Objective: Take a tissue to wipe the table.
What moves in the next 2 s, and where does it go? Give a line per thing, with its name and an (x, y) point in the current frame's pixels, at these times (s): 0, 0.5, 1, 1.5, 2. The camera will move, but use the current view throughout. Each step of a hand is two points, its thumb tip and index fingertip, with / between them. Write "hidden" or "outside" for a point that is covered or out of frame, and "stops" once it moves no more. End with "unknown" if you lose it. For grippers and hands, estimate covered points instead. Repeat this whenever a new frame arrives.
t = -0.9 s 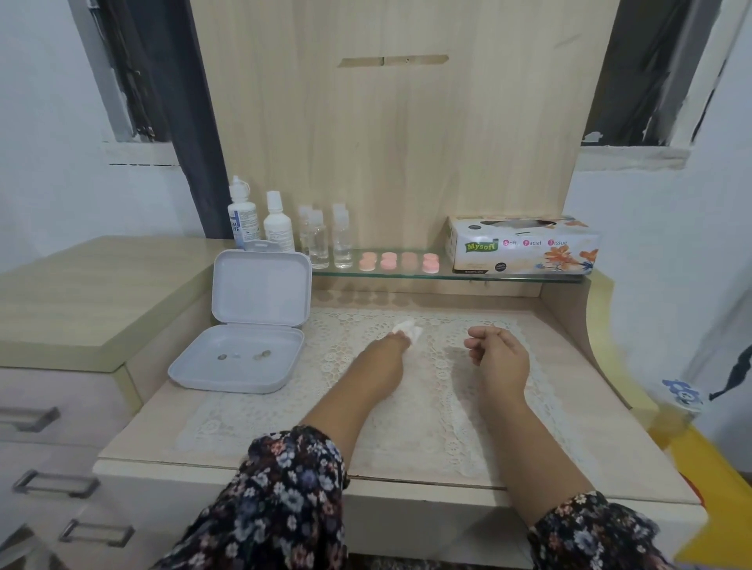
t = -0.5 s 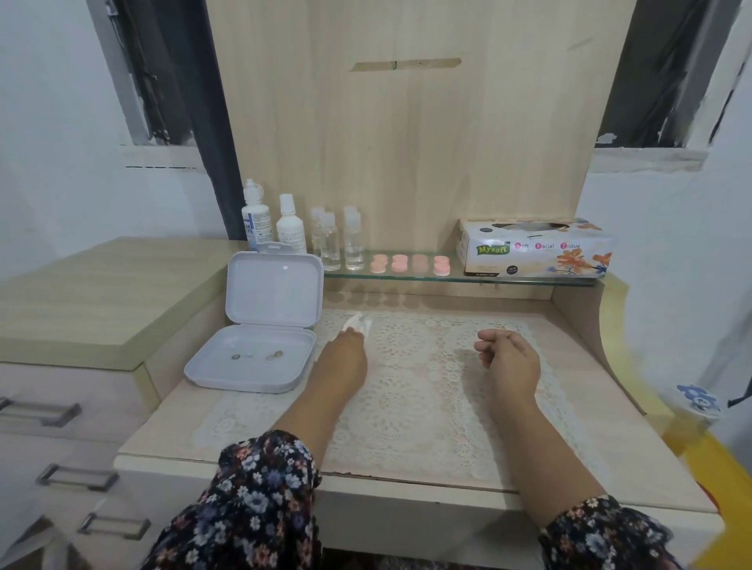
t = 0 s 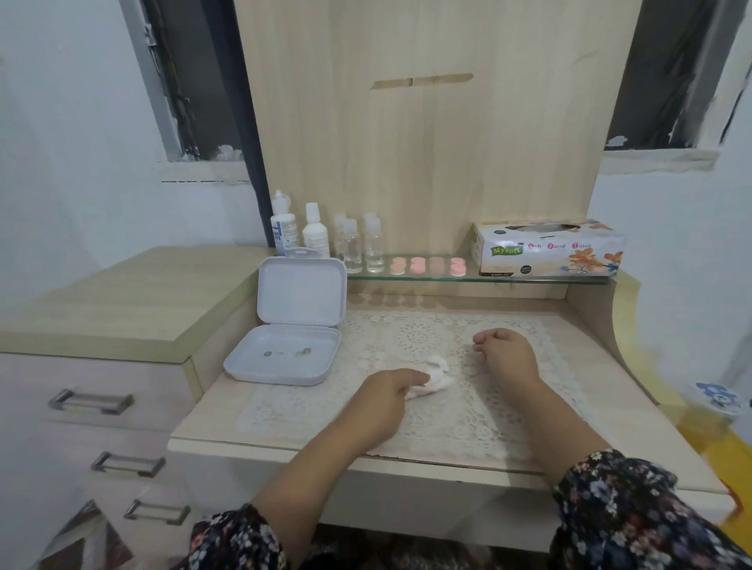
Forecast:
crumpled white tissue: (431, 375) (378, 356) (267, 369) (116, 468) (76, 565)
left hand: (400, 380)/(426, 369) (354, 351)/(373, 328) (265, 364)/(272, 342) (111, 451)/(114, 440) (68, 569)/(73, 559)
right hand: (489, 344)/(471, 340) (384, 361)/(389, 356) (276, 376)/(276, 370) (128, 456)/(126, 449) (93, 552)/(89, 546)

